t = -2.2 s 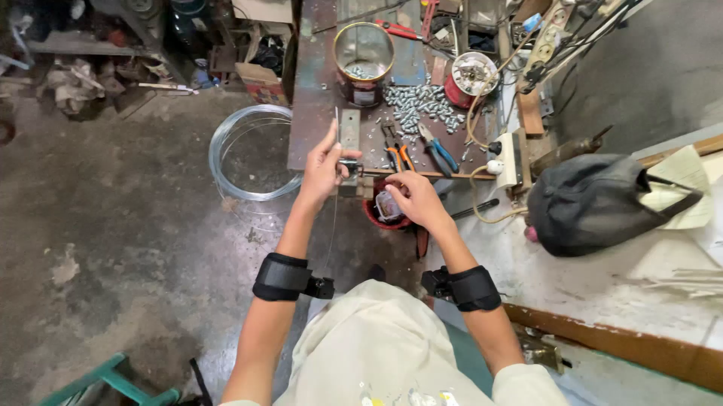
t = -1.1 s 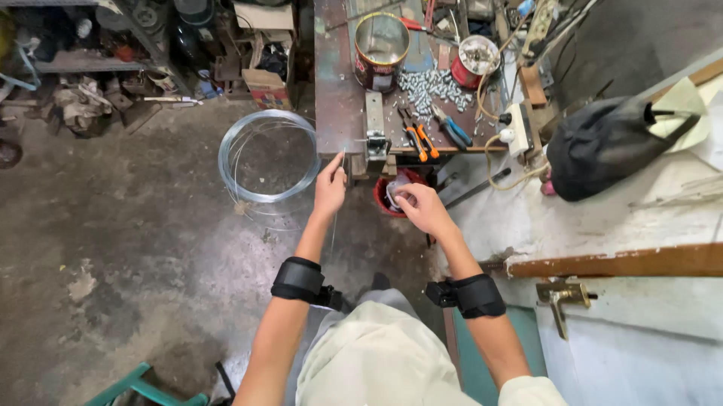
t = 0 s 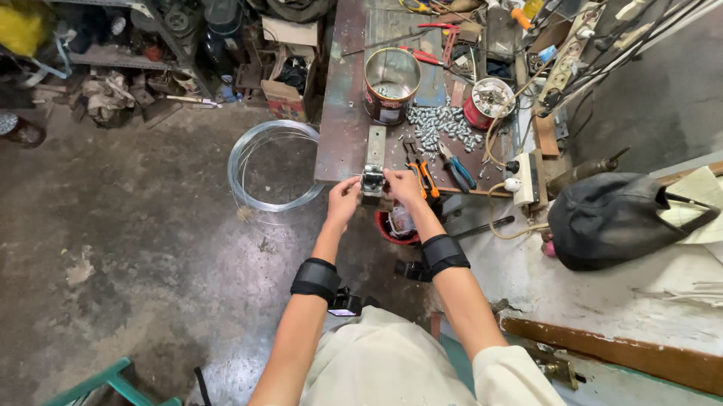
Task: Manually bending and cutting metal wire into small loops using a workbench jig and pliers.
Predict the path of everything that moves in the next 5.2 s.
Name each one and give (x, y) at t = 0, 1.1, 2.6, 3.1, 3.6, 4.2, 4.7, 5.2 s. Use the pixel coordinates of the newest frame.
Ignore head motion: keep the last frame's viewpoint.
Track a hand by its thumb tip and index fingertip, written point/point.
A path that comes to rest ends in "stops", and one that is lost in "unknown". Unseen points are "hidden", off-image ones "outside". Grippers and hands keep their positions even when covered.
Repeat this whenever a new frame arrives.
metal jig crank handle: (385, 177) (386, 166) (382, 164) (385, 163) (382, 172) (382, 189) (380, 196) (384, 188)
right hand: (385, 169)/(381, 180) (386, 172)/(389, 159) (386, 176)/(381, 160) (389, 184)/(388, 150) (381, 203)/(387, 160) (384, 223)/(384, 188) (383, 215)/(383, 207) (391, 199)/(387, 195)

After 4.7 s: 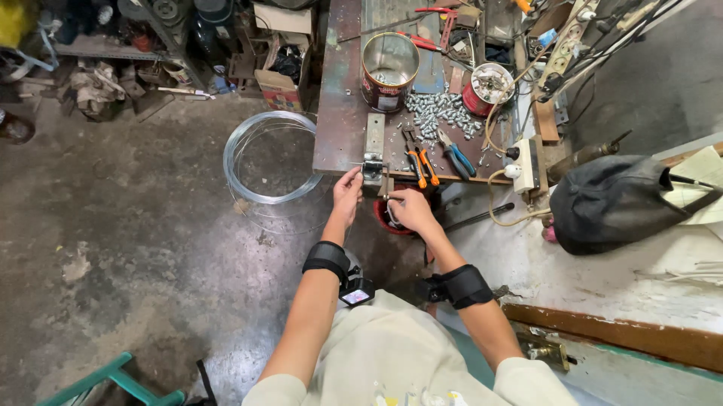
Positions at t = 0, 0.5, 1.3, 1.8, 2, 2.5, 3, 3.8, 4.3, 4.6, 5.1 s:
thin metal wire strand: (360, 175) (361, 173) (360, 175) (359, 175) (359, 175) (357, 174) (357, 176) (357, 198) (354, 203) stops
metal jig crank handle: (386, 184) (391, 175) (391, 162) (390, 156) (390, 153) (388, 150) (386, 162) (390, 177) (388, 185) (390, 185) (393, 160)
left hand: (361, 175)/(362, 168) (362, 174)/(364, 167) (361, 174)/(365, 169) (359, 174)/(362, 170) (359, 173)/(362, 169) (357, 172)/(360, 170) (358, 175)/(358, 170) (357, 199)/(356, 195) (354, 206)/(353, 203) stops
right hand: (390, 202)/(389, 195) (398, 186)/(394, 182) (400, 158)/(395, 154) (399, 147)/(397, 143) (399, 140)/(397, 137) (394, 135)/(394, 135) (390, 149)/(392, 149) (392, 176)/(395, 175) (393, 196)/(395, 195) (399, 200)/(399, 195) (405, 151)/(404, 146)

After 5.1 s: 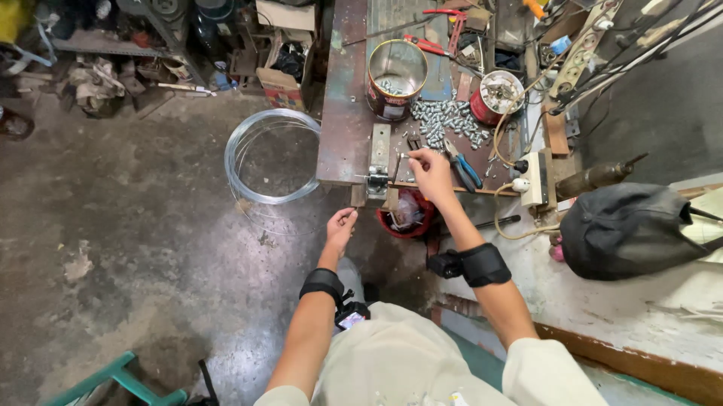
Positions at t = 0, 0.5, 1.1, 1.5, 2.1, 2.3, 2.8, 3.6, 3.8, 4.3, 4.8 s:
orange-handled pliers: (418, 158) (418, 158) (418, 158) (418, 158) (418, 158) (418, 158) (418, 158) (433, 128) (438, 138) (479, 146) (467, 159)
thin metal wire strand: (356, 210) (363, 191) (347, 182) (361, 180) (334, 180) (328, 162) (331, 161) (333, 162) (332, 163) stops
metal jig crank handle: (398, 168) (399, 196) (404, 187) (401, 176) stops
left hand: (356, 213)/(356, 211) (365, 188)/(368, 187) (339, 160)/(351, 153) (361, 143)/(366, 131) (380, 150)/(384, 145) (385, 147)/(393, 142) (386, 142)/(392, 137) (386, 142)/(393, 136) (385, 141)/(392, 136) (388, 140)/(391, 136) (391, 142)/(394, 136)
right hand: (411, 161)/(410, 155) (407, 210)/(405, 205) (409, 198)/(413, 193) (419, 185)/(425, 179) (413, 193)/(427, 175) (418, 191)/(426, 170) (422, 179)/(428, 169) (416, 163)/(427, 163) (434, 149)/(433, 165) (450, 172)/(442, 181) (443, 178)/(426, 181)

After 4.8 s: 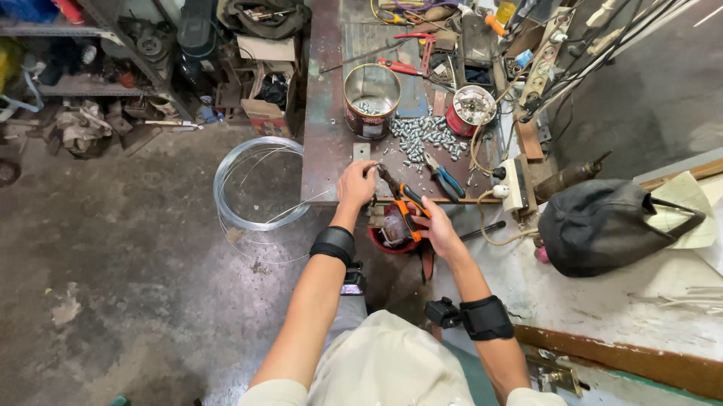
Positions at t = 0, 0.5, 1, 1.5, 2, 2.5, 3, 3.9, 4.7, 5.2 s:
orange-handled pliers: (402, 196) (400, 193) (400, 193) (402, 195) (399, 194) (399, 193) (398, 193) (394, 198) (396, 190) (421, 184)
right hand: (426, 199)/(409, 203) (423, 195)/(405, 199) (424, 195)/(416, 210) (424, 195)/(415, 208) (423, 194)/(412, 207) (422, 197)/(408, 209) (419, 195)/(406, 200) (390, 229)/(392, 219) (403, 211)/(410, 200) (418, 196)/(428, 190)

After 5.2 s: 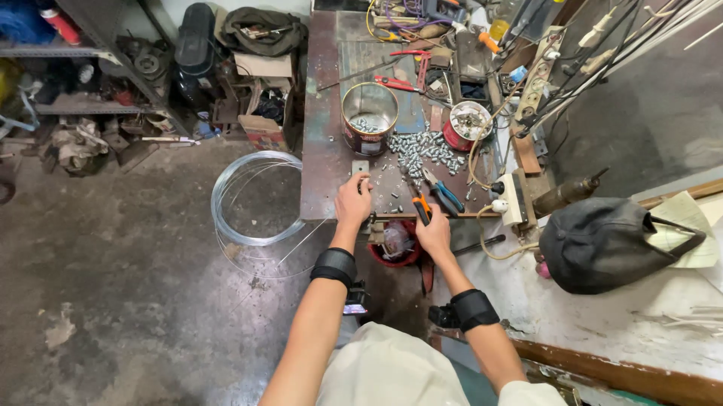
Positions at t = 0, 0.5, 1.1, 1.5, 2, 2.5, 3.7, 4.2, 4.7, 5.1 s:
orange-handled pliers: (419, 202) (420, 185) (408, 205) (399, 207) (396, 214) (408, 212) (419, 192) (418, 204) stops
thin metal wire strand: (319, 226) (319, 226) (319, 228) (319, 228) (320, 231) (321, 235) (324, 231) (319, 228) (309, 231) (346, 224)
left hand: (365, 182)/(368, 175) (365, 182)/(367, 175) (365, 181)/(367, 173) (365, 181)/(367, 173) (365, 181)/(367, 172) (365, 181)/(366, 173) (366, 179)/(366, 170) (367, 182)/(369, 173) (339, 196)/(342, 185) (349, 225)/(350, 220)
right hand: (417, 213)/(426, 206) (418, 196)/(419, 197) (409, 216)/(408, 213) (400, 218)/(400, 218) (404, 222)/(401, 218) (418, 215)/(413, 213) (419, 204)/(432, 194) (374, 204)/(374, 208) (377, 211)/(374, 210) (379, 212)/(376, 212)

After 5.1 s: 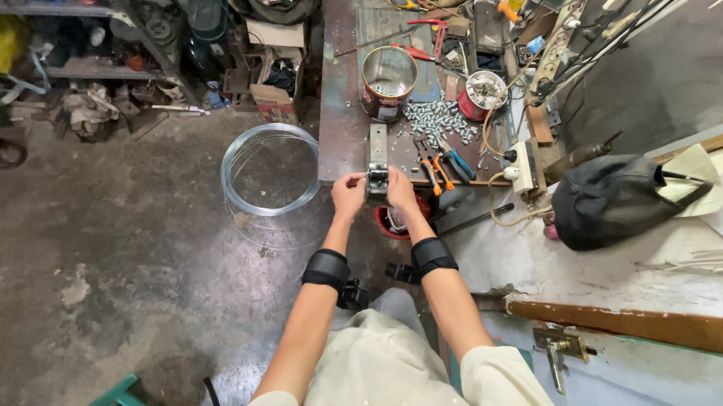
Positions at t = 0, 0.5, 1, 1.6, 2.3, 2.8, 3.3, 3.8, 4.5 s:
thin metal wire strand: (360, 178) (362, 179) (358, 181) (355, 220) (354, 220) (356, 216) (358, 205) stops
left hand: (363, 179)/(364, 174) (364, 179)/(366, 174) (362, 181)/(362, 175) (363, 183)/(363, 176) (362, 181)/(362, 172) (365, 181)/(366, 175) (358, 208)/(359, 208) stops
right hand: (392, 167)/(388, 170) (391, 165)/(385, 166) (384, 164)/(387, 151) (383, 168)/(384, 148) (399, 155)/(400, 144) (394, 176)/(391, 146) (392, 179)/(391, 148) (389, 203)/(388, 178) (398, 196)/(391, 188)

